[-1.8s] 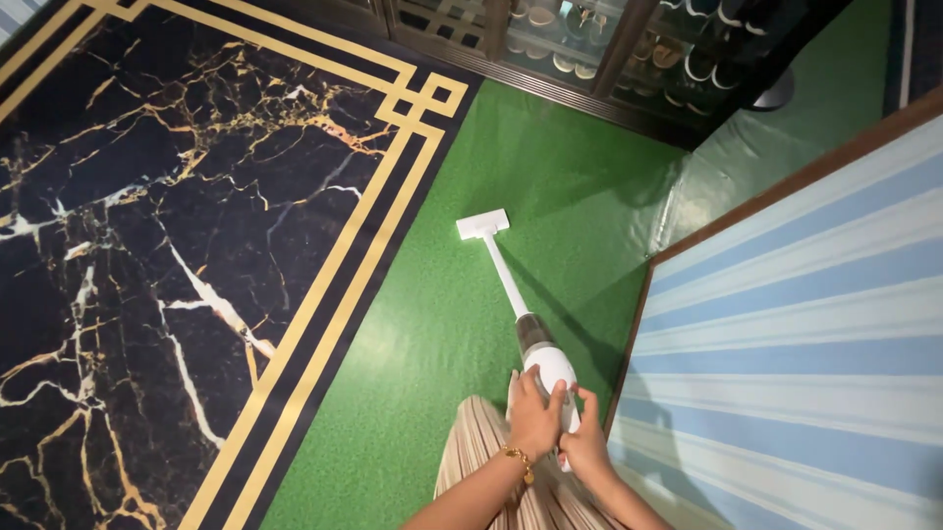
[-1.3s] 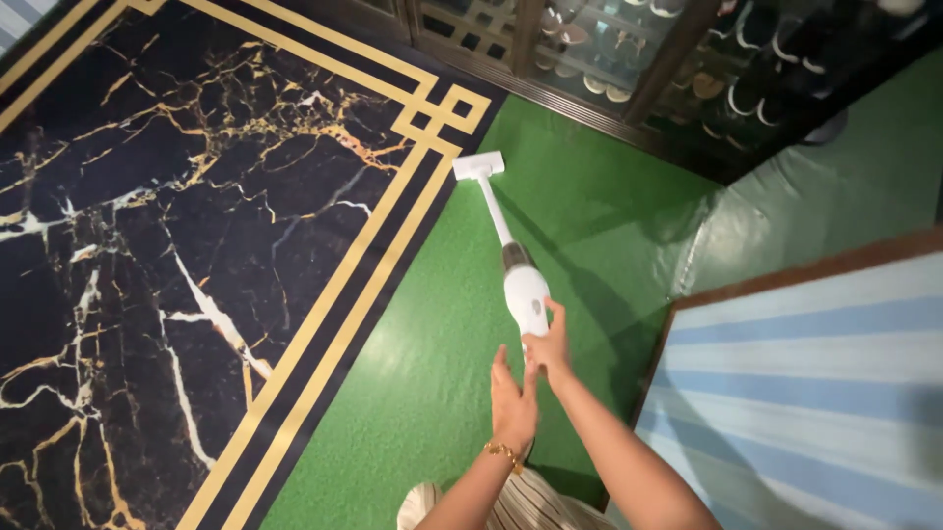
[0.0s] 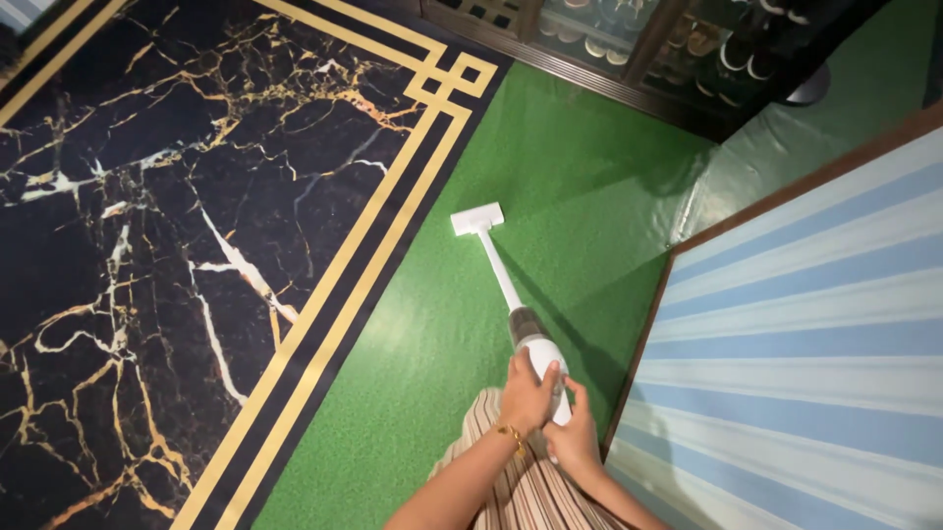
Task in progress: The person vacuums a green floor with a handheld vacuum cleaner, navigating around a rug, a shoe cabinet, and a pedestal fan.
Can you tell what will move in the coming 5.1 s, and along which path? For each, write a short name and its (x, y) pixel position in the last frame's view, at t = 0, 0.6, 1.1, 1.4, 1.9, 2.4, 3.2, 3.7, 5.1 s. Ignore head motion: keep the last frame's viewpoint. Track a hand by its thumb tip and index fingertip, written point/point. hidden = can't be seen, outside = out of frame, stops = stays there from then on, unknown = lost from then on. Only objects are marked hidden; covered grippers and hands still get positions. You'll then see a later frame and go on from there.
white handheld stick vacuum cleaner: (525, 324) (515, 187) (537, 276) (528, 399) (495, 356) (521, 326) (515, 475) (523, 301) (570, 344)
left hand: (555, 363)/(520, 345) (523, 270)/(500, 266) (551, 328)/(524, 316) (552, 429)/(526, 405) (503, 442)/(477, 418) (500, 465)/(472, 444) outside/(496, 494) (496, 469)/(477, 445) (528, 495)/(516, 470)
right hand: (541, 418)/(561, 378) (526, 251)/(543, 223) (556, 354)/(573, 318) (566, 516)/(582, 465) (507, 431)/(528, 399) (540, 394)/(557, 362) outside (530, 358)/(545, 340) (573, 405)/(590, 395)

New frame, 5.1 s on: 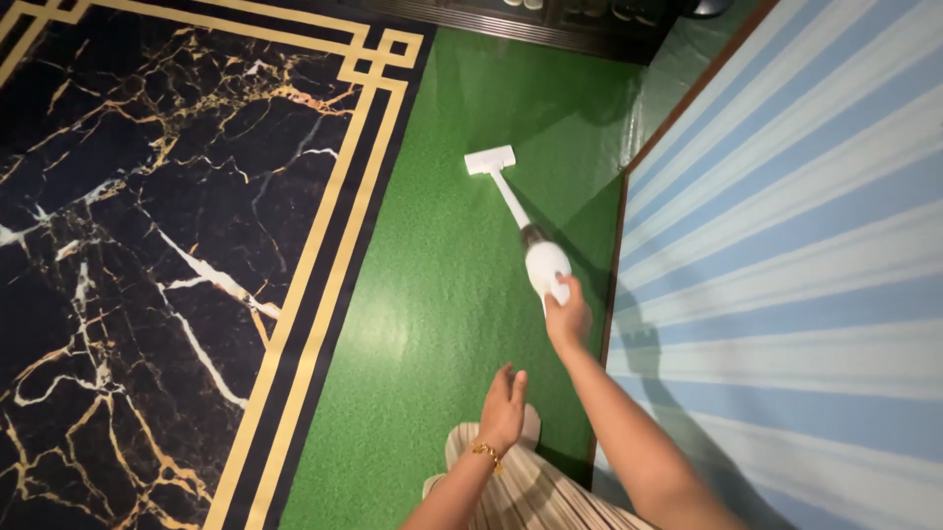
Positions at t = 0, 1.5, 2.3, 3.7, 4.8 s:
white handheld stick vacuum cleaner: (533, 238) (589, 266) (608, 248) (626, 225) (622, 442)
left hand: (521, 374)/(509, 365) (563, 387)/(543, 374) (562, 394)/(540, 374) (588, 395)/(566, 377) outside/(590, 497)
right hand: (548, 293)/(562, 280) (601, 325)/(618, 313) (623, 303)/(635, 284) (635, 273)/(650, 259) (600, 517)/(619, 509)

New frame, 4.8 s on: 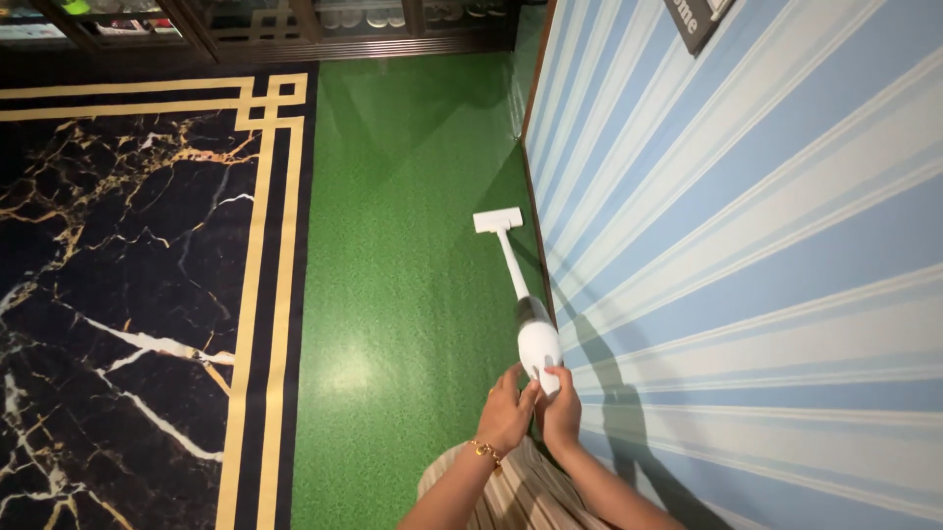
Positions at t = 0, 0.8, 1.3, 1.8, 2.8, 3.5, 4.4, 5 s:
white handheld stick vacuum cleaner: (530, 312) (518, 207) (498, 356) (477, 297) (454, 268) (365, 138) (380, 171) (415, 277)
left hand: (536, 383)/(519, 366) (518, 319)/(496, 309) (514, 389)/(492, 389) (502, 329)/(477, 332) (475, 272)/(455, 290) (407, 181)/(372, 171) (404, 161)/(359, 168) (437, 253)/(410, 277)
right hand: (535, 382)/(548, 369) (522, 263)/(541, 226) (539, 451)/(546, 389) (520, 379)/(521, 326) (515, 330)/(504, 282) (421, 154)/(404, 126) (405, 92)/(364, 128) (433, 175)/(403, 211)

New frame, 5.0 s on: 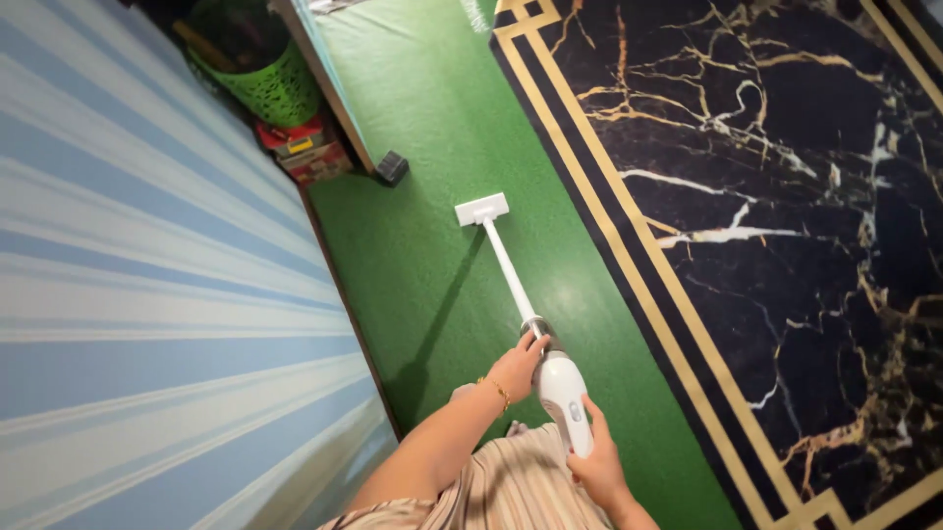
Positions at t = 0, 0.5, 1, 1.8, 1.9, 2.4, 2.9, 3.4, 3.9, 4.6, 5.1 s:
white handheld stick vacuum cleaner: (539, 334) (522, 221) (541, 320) (489, 266) (483, 252) (572, 351) (569, 321) (540, 206) (646, 355) (585, 211) (575, 283)
left hand: (529, 377)/(544, 337) (527, 383)/(516, 345) (543, 417)/(532, 379) (506, 411)/(496, 374) (505, 410)/(495, 374) (547, 423)/(547, 388) (560, 401)/(558, 369) (556, 395)/(548, 367) (631, 399)/(633, 370) (599, 384)/(594, 356) (612, 428)/(598, 401)
right hand: (571, 456)/(584, 397) (557, 286)/(561, 245) (573, 394)/(588, 355) (520, 323)/(533, 293) (514, 301)/(527, 271) (610, 428)/(624, 398) (600, 398)/(616, 371) (567, 252)/(578, 228) (690, 435)/(703, 409) (608, 258)/(622, 235) (602, 346)/(613, 311)

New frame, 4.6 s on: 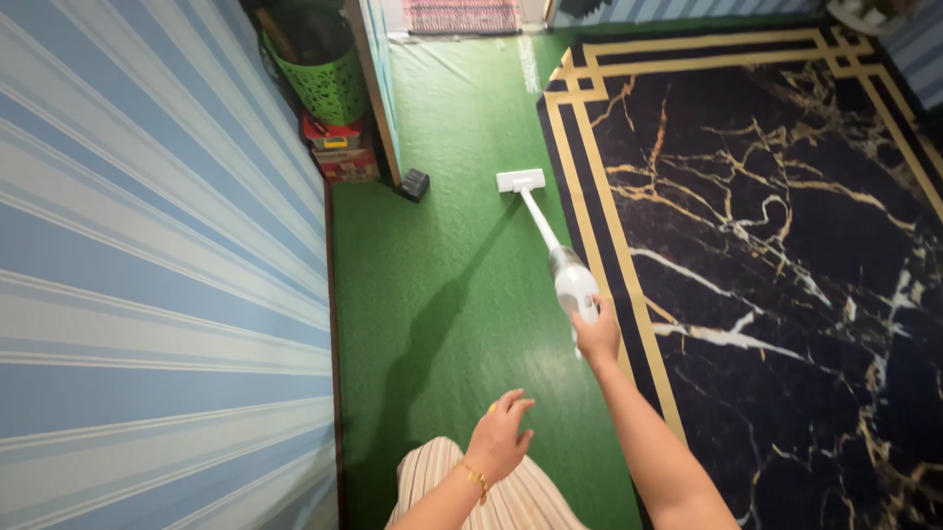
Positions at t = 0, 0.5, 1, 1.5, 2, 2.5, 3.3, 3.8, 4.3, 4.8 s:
white handheld stick vacuum cleaner: (563, 262) (538, 330) (506, 509) (473, 399) outside outside (397, 424) (411, 495) (351, 355) (414, 471)
left hand: (528, 434)/(530, 403) (527, 483)/(521, 451) outside/(525, 529) outside/(466, 520) outside outside outside outside/(410, 511) outside/(343, 496) outside
right hand: (574, 312)/(594, 295) (549, 401)/(569, 368) outside (496, 481)/(512, 434) outside outside (421, 512)/(440, 464) outside/(460, 511) (367, 421)/(379, 388) outside/(456, 507)

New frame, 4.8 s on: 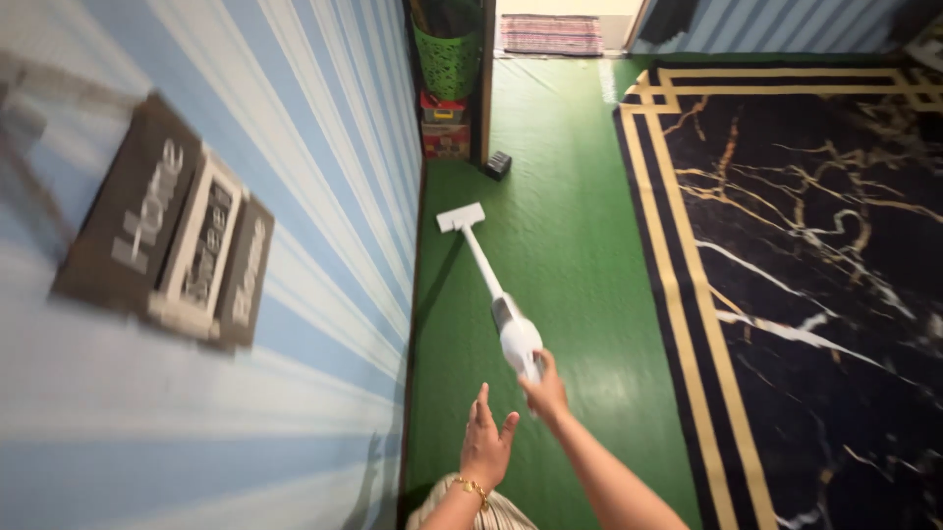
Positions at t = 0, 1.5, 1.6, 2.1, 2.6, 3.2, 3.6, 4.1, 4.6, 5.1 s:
white handheld stick vacuum cleaner: (505, 312) (590, 493) outside (574, 479) (602, 398) outside (675, 436) (698, 521) outside (683, 463)
left hand: (517, 415)/(482, 384) outside outside outside outside outside outside outside outside outside
right hand: (520, 378)/(537, 350) outside outside outside (642, 468)/(656, 450) outside (706, 510)/(728, 496) outside outside outside/(724, 528)

